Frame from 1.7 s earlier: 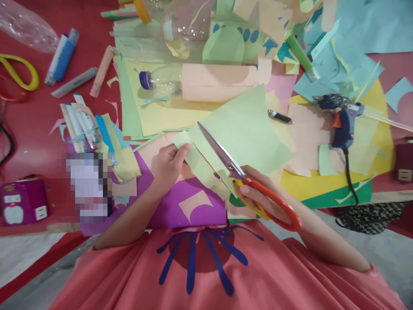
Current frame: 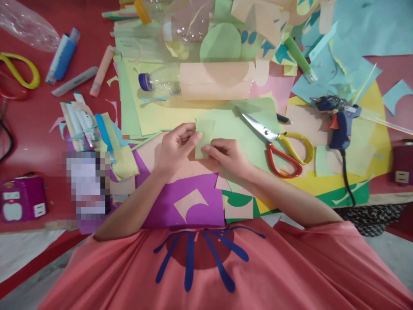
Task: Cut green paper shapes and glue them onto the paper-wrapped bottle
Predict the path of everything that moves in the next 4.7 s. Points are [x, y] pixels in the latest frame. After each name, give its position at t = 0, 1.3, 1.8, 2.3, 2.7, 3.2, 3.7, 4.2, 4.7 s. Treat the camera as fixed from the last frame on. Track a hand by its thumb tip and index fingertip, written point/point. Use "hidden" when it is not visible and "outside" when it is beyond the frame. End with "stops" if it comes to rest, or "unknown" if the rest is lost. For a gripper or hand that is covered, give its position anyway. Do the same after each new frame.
light green paper strip: [204, 138] [220, 129] [214, 131] [226, 129] [226, 135] stops
left hand: [206, 132]/[200, 132] [197, 135]/[196, 127] [206, 138]/[202, 129] [201, 136]/[199, 127] [203, 139]/[202, 131] [204, 136]/[201, 129] [204, 136]/[201, 131] [201, 132]/[199, 129] [202, 133]/[198, 129]
right hand: [201, 146]/[219, 159] [229, 120]/[229, 137] [216, 130]/[222, 144] [241, 119]/[237, 136] [220, 132]/[223, 146] [222, 128]/[221, 146] [213, 134]/[223, 147] stops

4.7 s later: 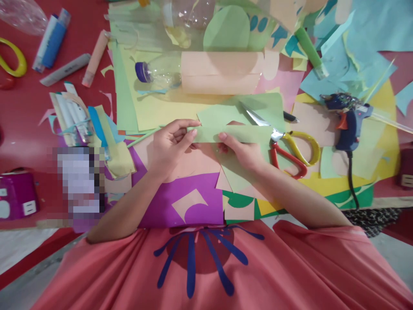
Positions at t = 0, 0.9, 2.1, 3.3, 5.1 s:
right hand: [215, 131]/[225, 146] [214, 129]/[225, 142] [220, 124]/[229, 136] [219, 123]/[230, 135] [220, 135]/[218, 140]

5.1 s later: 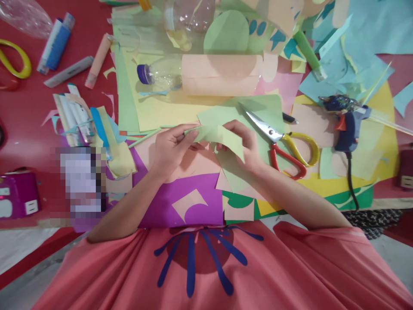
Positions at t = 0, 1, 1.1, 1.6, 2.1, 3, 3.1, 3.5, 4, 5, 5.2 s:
light green paper strip: [218, 135] [204, 139] [203, 135] [204, 135] [206, 133] [205, 132] [205, 132] [206, 131] [205, 131] [210, 152] [211, 154]
left hand: [202, 130]/[202, 127] [193, 129]/[204, 130] [189, 128]/[202, 127] [205, 135]/[202, 127] [205, 134]/[202, 125] [199, 128]/[201, 122] [199, 128]/[201, 122] [200, 128]/[201, 122] [199, 126]/[200, 121] [203, 148]/[203, 151] [207, 150]/[210, 148]
right hand: [220, 136]/[218, 140] [217, 133]/[219, 144] [218, 132]/[220, 143] [222, 130]/[223, 137] [221, 128]/[224, 136] [216, 130]/[221, 131] [216, 130]/[222, 131] [219, 130]/[224, 125] [218, 134]/[215, 131] [223, 136]/[218, 126] [214, 146]/[214, 130]

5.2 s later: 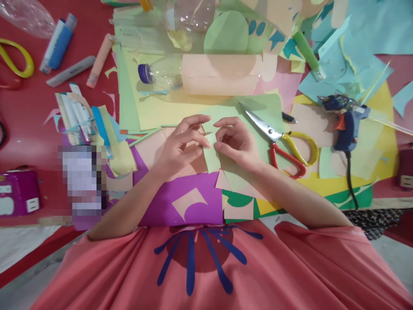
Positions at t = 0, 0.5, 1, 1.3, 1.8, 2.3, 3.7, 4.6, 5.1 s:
scissors with red and yellow handles: [275, 135] [275, 135] [275, 135] [275, 135] [276, 135] [293, 158] [261, 173] stops
left hand: [206, 148]/[210, 147] [217, 143]/[220, 152] [216, 145]/[215, 155] [216, 143]/[216, 155] [216, 143]/[221, 155] [218, 143]/[221, 154] [219, 148]/[221, 162] stops
right hand: [213, 145]/[214, 129] [216, 141]/[219, 124] [214, 138]/[213, 142] [222, 134]/[213, 132] [282, 156]/[280, 132] [277, 164]/[280, 155] [256, 184]/[253, 181] [252, 179]/[248, 179] [252, 178]/[251, 178]

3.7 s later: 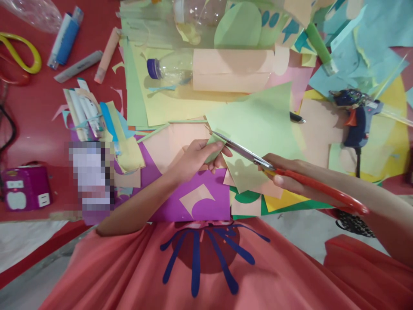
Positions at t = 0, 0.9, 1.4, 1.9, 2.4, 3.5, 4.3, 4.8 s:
scissors with red and yellow handles: [271, 168] [271, 166] [271, 167] [277, 161] [291, 126] stops
light green paper strip: [217, 145] [216, 145] [216, 146] [214, 149] [207, 137] [215, 135] [219, 118] [209, 124]
left hand: [227, 143]/[229, 158] [228, 143]/[229, 157] [230, 144]/[230, 160] [229, 146]/[229, 160] [211, 135]/[214, 134] [223, 141]/[211, 123] [208, 131]/[213, 126] [218, 138]/[213, 118]
right hand: [265, 179]/[260, 177] [262, 174]/[255, 175] [262, 174]/[258, 174] [261, 169]/[261, 163] [298, 138]/[292, 124] [224, 131]/[222, 134] [228, 136]/[227, 138] [219, 143]/[216, 129]

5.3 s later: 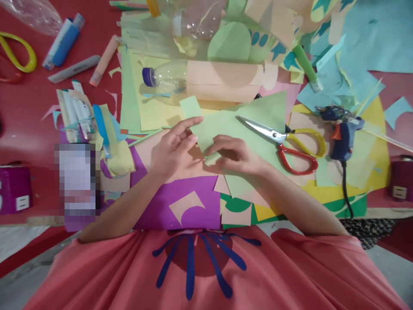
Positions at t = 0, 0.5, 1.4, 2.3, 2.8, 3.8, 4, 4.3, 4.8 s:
scissors with red and yellow handles: [279, 137] [279, 137] [281, 138] [257, 163] [251, 165] [256, 154] [256, 137] [251, 125] [251, 124]
light green paper strip: [200, 129] [197, 140] [203, 164] [204, 170] [205, 171] [198, 163] [190, 151] [191, 150] [200, 150]
left hand: [196, 137]/[201, 121] [202, 143]/[198, 117] [203, 160]/[207, 136] [204, 163]/[211, 140] [205, 167]/[215, 145] [199, 157]/[204, 135] [188, 146]/[190, 125] [188, 146]/[190, 125] [204, 144]/[202, 123]
right hand: [215, 158]/[207, 162] [206, 180]/[196, 182] [295, 155]/[284, 133] [251, 170]/[257, 163] [245, 173]/[247, 165] [250, 167]/[250, 156] [258, 147]/[258, 138] [258, 139]/[256, 123] [207, 167]/[203, 163]

